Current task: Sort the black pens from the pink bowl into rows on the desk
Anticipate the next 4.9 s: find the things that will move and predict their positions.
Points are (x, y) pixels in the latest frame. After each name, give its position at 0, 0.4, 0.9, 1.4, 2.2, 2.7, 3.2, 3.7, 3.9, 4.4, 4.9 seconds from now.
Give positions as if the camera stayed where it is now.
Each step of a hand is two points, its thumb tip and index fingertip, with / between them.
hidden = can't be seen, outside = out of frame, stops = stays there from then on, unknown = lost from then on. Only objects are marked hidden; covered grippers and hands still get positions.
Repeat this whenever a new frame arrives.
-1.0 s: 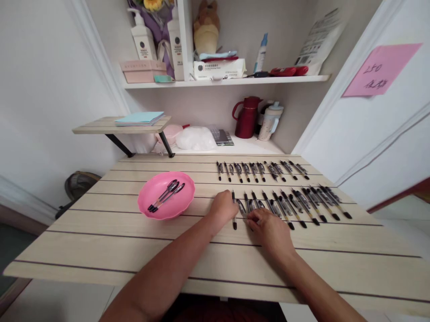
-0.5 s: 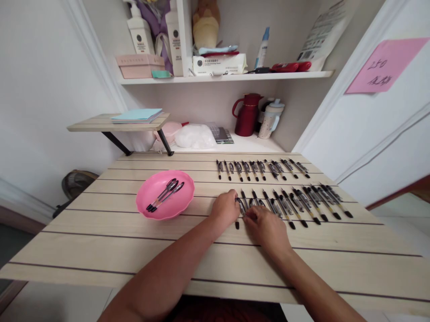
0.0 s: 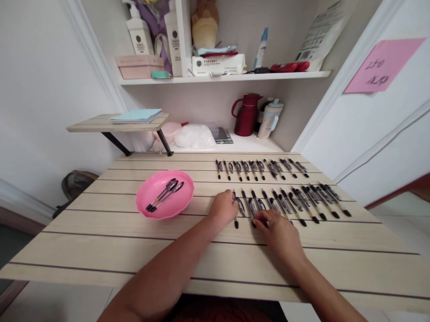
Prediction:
black gel pen: (166, 196) (166, 196) (166, 193) (228, 208) (233, 215) (214, 200) (212, 201) (216, 200) (219, 202) (224, 203) (223, 203)
clear and black pen cap: hidden hidden hidden (240, 190) (259, 182) (241, 190) (224, 205) (230, 206) stops
left hand: (235, 203)/(235, 200) (229, 197)/(229, 193) (170, 198)/(169, 198) (236, 204)/(229, 202) (236, 214)/(241, 216) (216, 193)/(218, 192) (215, 192)/(217, 191) (223, 203)/(221, 201) (226, 205)/(226, 203) (227, 208)/(230, 206) (228, 206)/(230, 205)
right hand: (259, 221)/(257, 223) (259, 223)/(258, 225) (261, 234)/(258, 238) (249, 195)/(240, 200) (264, 179)/(256, 180) (235, 195)/(238, 188) (232, 201)/(234, 202) (247, 204)/(251, 213) (243, 202)/(249, 210) stops

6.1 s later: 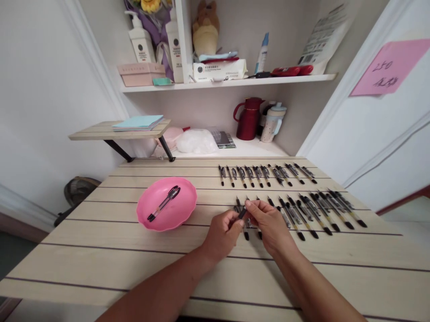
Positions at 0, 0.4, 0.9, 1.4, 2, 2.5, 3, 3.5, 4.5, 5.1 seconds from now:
black gel pen: (237, 221) (232, 230) (234, 230) (233, 231) (219, 219) (219, 220) (220, 220) (224, 228) stops
left hand: (243, 222)/(242, 228) (240, 216)/(247, 226) (240, 216)/(247, 227) (238, 217)/(245, 225) (224, 205)/(229, 208) (224, 206)/(229, 209) (229, 209)/(231, 212) (230, 216)/(231, 222) (232, 218)/(233, 224) (231, 216)/(227, 208)
right hand: (246, 202)/(247, 211) (247, 203)/(242, 210) (249, 201)/(240, 205) (246, 201)/(242, 205) (246, 221)/(244, 219) (246, 232)/(240, 232) (242, 230)/(244, 233) (233, 228)/(240, 231) (241, 228)/(244, 234) (247, 233)/(252, 240)

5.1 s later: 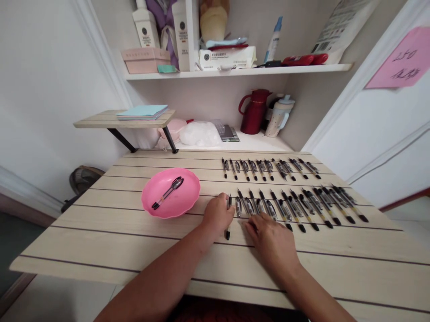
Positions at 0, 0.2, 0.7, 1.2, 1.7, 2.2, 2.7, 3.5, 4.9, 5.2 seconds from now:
black gel pen: (228, 217) (233, 217) (234, 215) (233, 208) stops
black gel pen: (167, 193) (167, 193) (167, 193) (167, 193) (169, 192) (182, 181) (230, 196) (230, 200) (216, 196) (217, 195)
clear and black pen cap: (176, 182) (176, 182) (176, 182) (176, 182) (178, 181) (193, 169) (236, 179) (234, 182) hidden (214, 166)
left hand: (233, 207)/(230, 199) (236, 205)/(232, 199) (233, 210)/(234, 200) (232, 205)/(233, 198) (176, 190)/(175, 190) (188, 182)/(187, 183) (237, 193)/(232, 195) (235, 194)/(233, 199) (219, 186)/(221, 185) (222, 186)/(222, 186)
right hand: (249, 223)/(254, 230) (253, 227)/(257, 233) (241, 235)/(249, 241) (240, 226)/(243, 231) (261, 213)/(259, 217) (239, 174)/(237, 181) (233, 176)/(240, 185) (230, 179)/(229, 185) (216, 166)/(217, 163) (220, 161)/(222, 169)

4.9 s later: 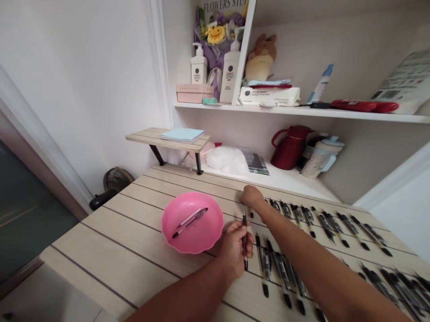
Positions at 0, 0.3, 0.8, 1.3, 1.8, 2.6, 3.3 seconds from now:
right hand: (244, 198)/(243, 195) (250, 196)/(251, 205) (246, 211)/(250, 218) (247, 212)/(250, 220) (247, 212)/(249, 221) (252, 202)/(253, 203) (247, 208)/(246, 209)

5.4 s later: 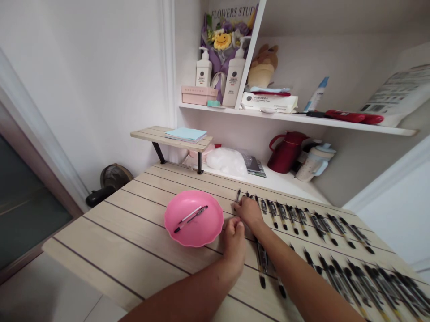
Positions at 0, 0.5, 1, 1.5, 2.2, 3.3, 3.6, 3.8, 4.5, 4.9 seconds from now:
black gel pen: (191, 219) (191, 219) (191, 219) (192, 216) (198, 226) (171, 226) (241, 261) (248, 270) (249, 285) (251, 282)
pink bowl: (194, 218) (194, 218) (194, 218) (194, 218) (194, 218) (171, 206) stops
clear and black pen cap: (202, 210) (202, 210) (202, 210) (203, 209) (213, 217) (186, 218) (258, 249) (264, 257) (266, 263) (265, 260)
right hand: (237, 205)/(239, 207) (239, 206)/(242, 208) (243, 206)/(246, 211) (280, 257)/(291, 273) (287, 284)/(296, 305) (284, 289)/(291, 307) (267, 263)/(263, 259) (270, 252)/(268, 259) (270, 257)/(265, 256) (264, 251)/(267, 259)

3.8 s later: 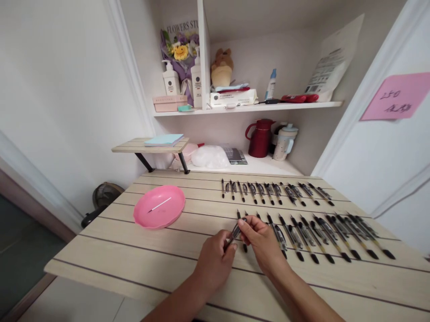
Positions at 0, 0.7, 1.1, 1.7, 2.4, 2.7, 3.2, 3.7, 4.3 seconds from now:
black gel pen: (229, 241) (230, 253) (232, 251) (230, 246) (224, 244) (219, 241) (219, 242) (221, 242) (225, 245)
clear and black pen cap: (238, 227) (239, 231) (238, 228) (233, 223) (246, 204) (236, 219) (232, 226) (233, 232) (233, 232)
left hand: (233, 246)/(234, 249) (238, 243)/(241, 248) (241, 241)/(239, 246) (235, 235)/(235, 239) (227, 234)/(231, 228) (220, 230)/(221, 224) (220, 230)/(222, 224) (220, 230)/(223, 226) (226, 233)/(229, 234)
right hand: (239, 221)/(241, 228) (239, 224)/(240, 226) (236, 222)/(241, 228) (232, 220)/(231, 220) (245, 204)/(245, 200) (238, 225)/(236, 222) (234, 227)/(232, 225) (240, 214)/(240, 220) (222, 210)/(227, 219)

